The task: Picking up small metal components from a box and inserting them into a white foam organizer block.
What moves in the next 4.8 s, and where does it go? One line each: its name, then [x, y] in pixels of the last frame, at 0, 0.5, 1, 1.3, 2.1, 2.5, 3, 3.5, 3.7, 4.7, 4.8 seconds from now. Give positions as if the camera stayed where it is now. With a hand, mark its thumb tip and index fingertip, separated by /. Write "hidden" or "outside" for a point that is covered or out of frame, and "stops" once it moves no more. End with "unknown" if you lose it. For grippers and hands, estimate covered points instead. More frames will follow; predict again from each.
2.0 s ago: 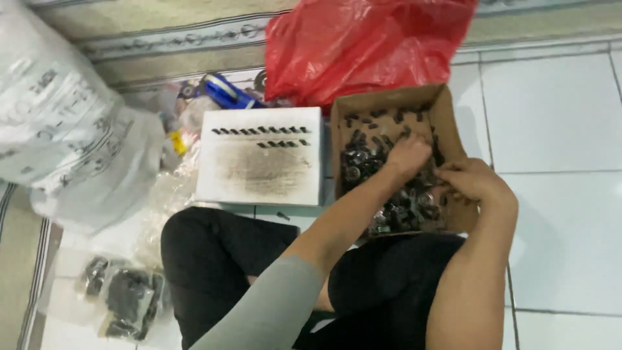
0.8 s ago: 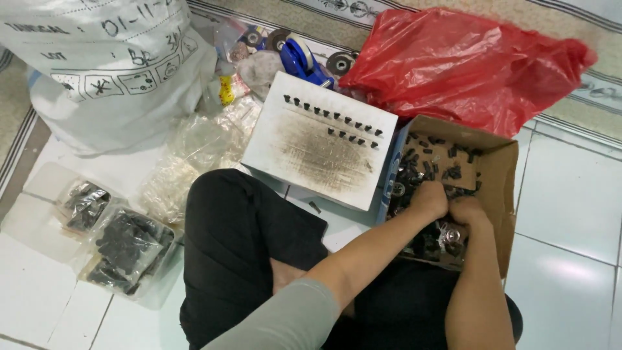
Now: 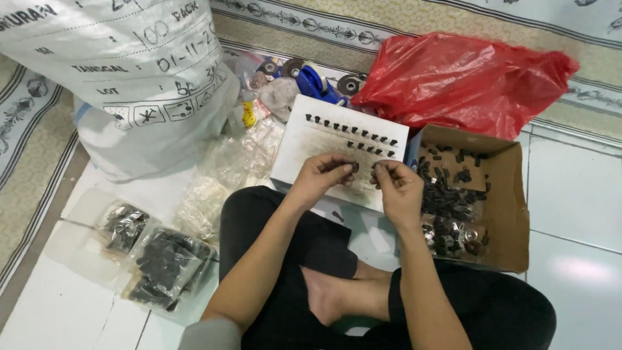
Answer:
small black metal component: [354, 167] [354, 157] [355, 157] [353, 158] [352, 158] [349, 157] [358, 137] [345, 143] stops
left hand: [352, 167]/[354, 161] [344, 155]/[346, 148] [348, 156]/[349, 150] [344, 157]/[344, 151] [343, 156]/[346, 149] [339, 154]/[343, 148] [317, 141]/[320, 131] [323, 146]/[327, 140] [323, 146]/[328, 140] [379, 174]/[383, 163] [420, 194]/[425, 186]
right hand: [379, 166]/[377, 166] [355, 154]/[353, 157] [355, 157]/[351, 159] [352, 157]/[347, 161] [351, 156]/[349, 158] [348, 157]/[345, 156] [359, 138]/[360, 134] [345, 145]/[346, 140] [344, 145]/[345, 140] [443, 176]/[449, 172] [465, 203]/[476, 203]

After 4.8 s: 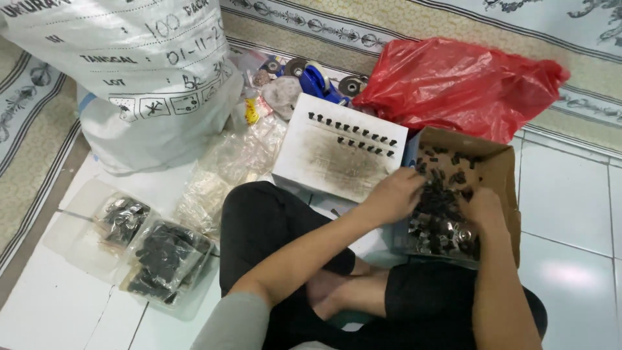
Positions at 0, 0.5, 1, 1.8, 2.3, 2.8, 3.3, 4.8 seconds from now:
small black metal component: hidden hidden hidden hidden [407, 174] [364, 148] [369, 145] [356, 133]
left hand: [419, 192]/[424, 183] [453, 191]/[450, 193] [455, 199]/[457, 198] [452, 196]/[451, 204] [407, 175]/[409, 168] [360, 150]/[362, 141] [363, 147]/[365, 138] [340, 150]/[344, 135]
right hand: [461, 202]/[471, 203] [460, 209]/[459, 210] [466, 200]/[464, 206] [465, 207]/[465, 217] [476, 179]/[473, 183] [379, 152]/[373, 153] [378, 148]/[371, 149] [361, 136]/[362, 132]

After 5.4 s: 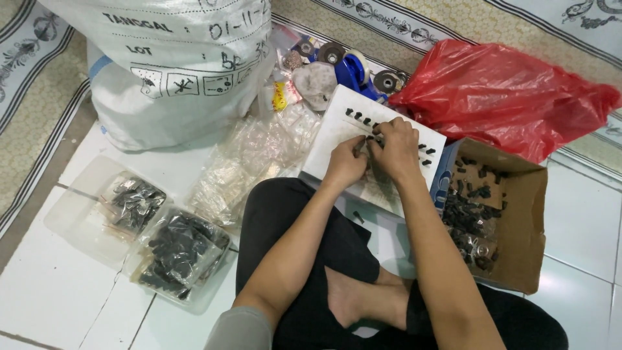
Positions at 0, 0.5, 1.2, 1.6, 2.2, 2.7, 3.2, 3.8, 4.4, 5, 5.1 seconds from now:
small black metal component: hidden hidden hidden hidden hidden hidden [425, 192] [409, 160] [405, 164] [382, 135] [377, 135]
left hand: [369, 159]/[367, 140] [430, 183]/[439, 173] [454, 210]/[450, 212] [467, 215]/[466, 217] [477, 209]/[469, 205] [479, 200]/[467, 196] [429, 196]/[431, 189] [402, 163]/[406, 153] [398, 164]/[402, 155] [360, 153]/[363, 134] [366, 158]/[367, 136]
right hand: [372, 144]/[377, 135] [475, 177]/[480, 175] [460, 216]/[458, 218] [463, 214]/[459, 220] [467, 210]/[466, 211] [490, 203]/[486, 209] [507, 214]/[507, 211] [418, 166]/[414, 164] [408, 167]/[404, 165] [384, 137]/[386, 131] [380, 138]/[381, 133]

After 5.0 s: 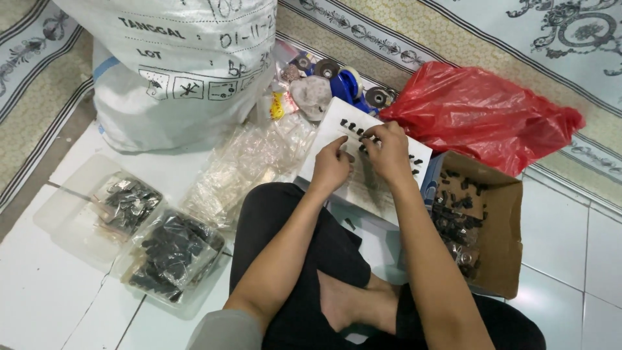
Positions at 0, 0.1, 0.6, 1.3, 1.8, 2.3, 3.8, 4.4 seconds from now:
left hand: [343, 154]/[346, 138] [348, 158]/[350, 140] [356, 161]/[357, 143] [383, 166]/[387, 154] [452, 219]/[451, 220] [453, 225]/[448, 224] [431, 207]/[429, 208] [446, 209]/[444, 203]
right hand: [365, 141]/[366, 136] [362, 143]/[363, 138] [359, 146]/[358, 141] [462, 192]/[464, 185] [444, 235]/[448, 237] [460, 227]/[455, 235] [466, 225]/[463, 231] [454, 217]/[449, 218]

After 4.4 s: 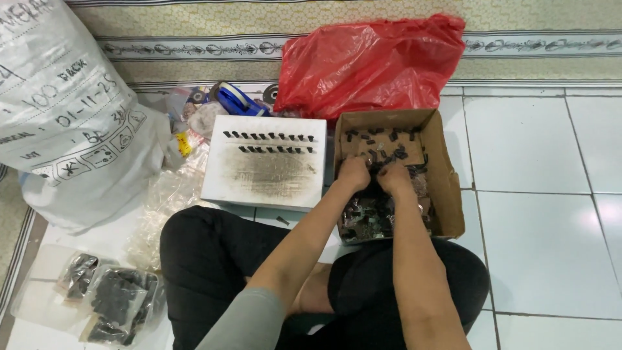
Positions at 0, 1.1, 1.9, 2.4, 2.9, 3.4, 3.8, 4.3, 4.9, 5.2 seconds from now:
small black metal component: hidden hidden [285, 162] [229, 157] [230, 153] [235, 156] [239, 157] [244, 160] [224, 134] [235, 141]
left hand: [363, 172]/[365, 167] [373, 168]/[374, 168] [277, 166]/[283, 157] [219, 159]/[222, 151] [225, 155]/[226, 147] [229, 157]/[230, 148] [229, 157]/[230, 150] [238, 161]/[238, 153] [198, 145]/[202, 135] [218, 160]/[222, 145]
right hand: [379, 176]/[381, 178] [377, 170]/[381, 174] [368, 153]/[371, 152] [236, 157]/[232, 160] [222, 153]/[221, 155] [227, 159]/[228, 157] [235, 161]/[236, 160] [237, 163]/[237, 162] [222, 135]/[223, 129] [235, 143]/[234, 139]

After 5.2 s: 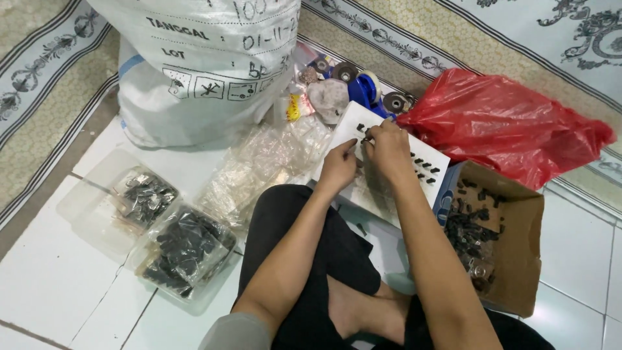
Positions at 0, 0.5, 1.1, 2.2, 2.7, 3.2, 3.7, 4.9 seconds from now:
left hand: [351, 155]/[357, 140] [358, 157]/[359, 142] [389, 168]/[391, 152] [486, 237]/[485, 237] [495, 251]/[486, 249] [479, 240]/[479, 234] [467, 238]/[463, 241] [402, 160]/[403, 149]
right hand: [368, 144]/[369, 140] [366, 146]/[369, 140] [480, 191]/[491, 190] [475, 235]/[471, 244] [478, 236]/[478, 246] [480, 228]/[470, 238] [477, 239]/[474, 244] [425, 164]/[424, 163]

